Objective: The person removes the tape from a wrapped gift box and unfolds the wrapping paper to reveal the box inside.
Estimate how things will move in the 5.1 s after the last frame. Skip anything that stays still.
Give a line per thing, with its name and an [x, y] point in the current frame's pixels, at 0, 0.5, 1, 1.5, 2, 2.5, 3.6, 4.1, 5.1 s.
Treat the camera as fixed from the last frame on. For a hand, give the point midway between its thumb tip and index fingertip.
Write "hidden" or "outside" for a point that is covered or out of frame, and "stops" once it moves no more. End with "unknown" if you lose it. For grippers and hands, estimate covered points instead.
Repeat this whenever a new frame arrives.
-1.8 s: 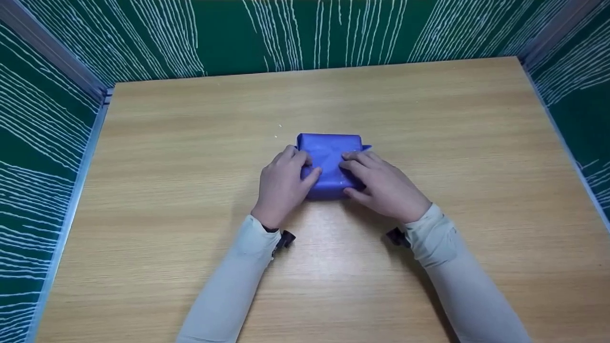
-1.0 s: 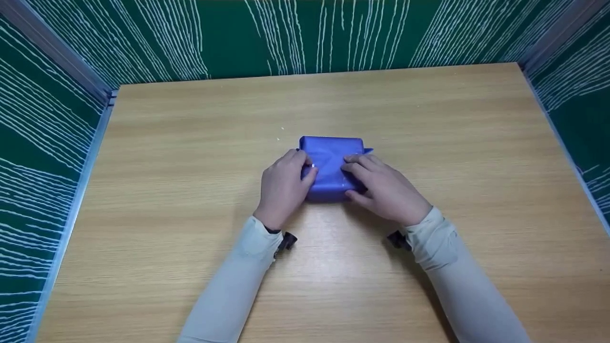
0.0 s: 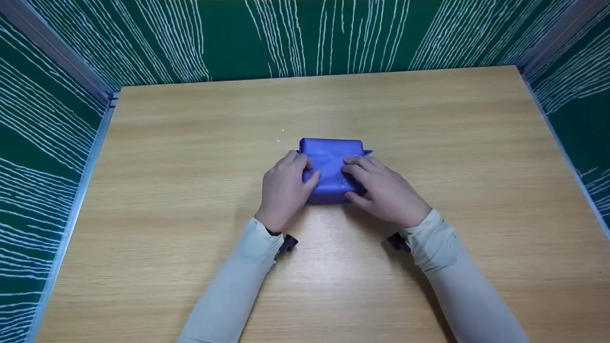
left hand: [326, 169] [325, 167] [322, 168] [326, 164] [319, 164] [311, 158] [295, 161] [342, 177] [335, 182]

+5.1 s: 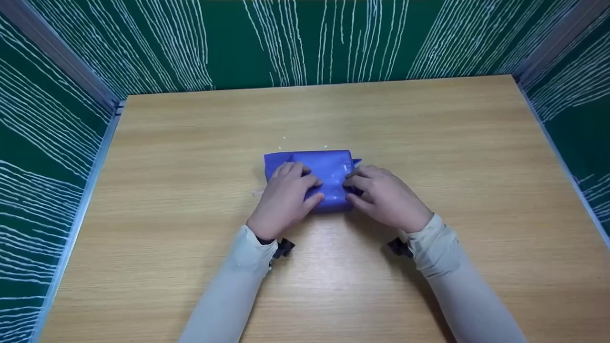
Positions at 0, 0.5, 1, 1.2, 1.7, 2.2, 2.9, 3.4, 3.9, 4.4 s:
right hand: [356, 190] [355, 190] [368, 168] [368, 169] [362, 174] stops

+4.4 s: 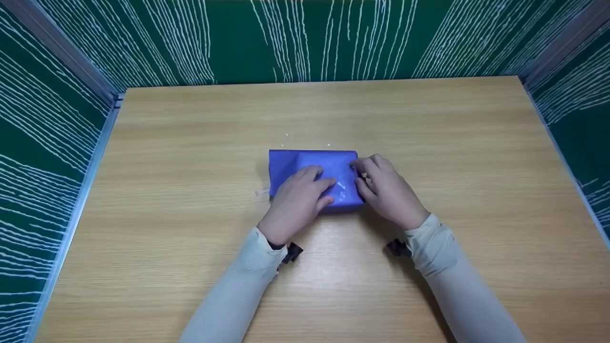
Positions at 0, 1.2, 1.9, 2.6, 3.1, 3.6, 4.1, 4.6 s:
right hand: [366, 170] [369, 172] [369, 172] [367, 170] [374, 170] [379, 166] [358, 189] [354, 192]

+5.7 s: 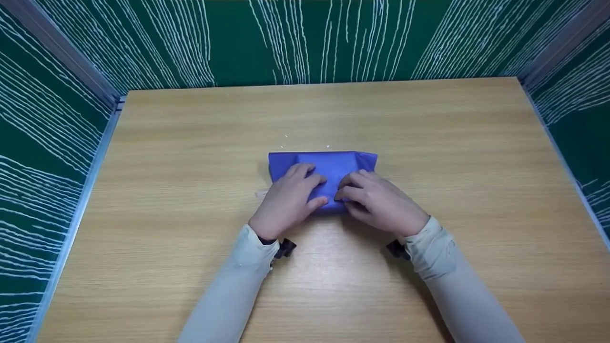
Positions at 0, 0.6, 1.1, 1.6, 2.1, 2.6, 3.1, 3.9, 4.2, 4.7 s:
right hand: [353, 201] [354, 201] [354, 201] [351, 199] [354, 200] [353, 195] [355, 196] [361, 192] [362, 199] [366, 192]

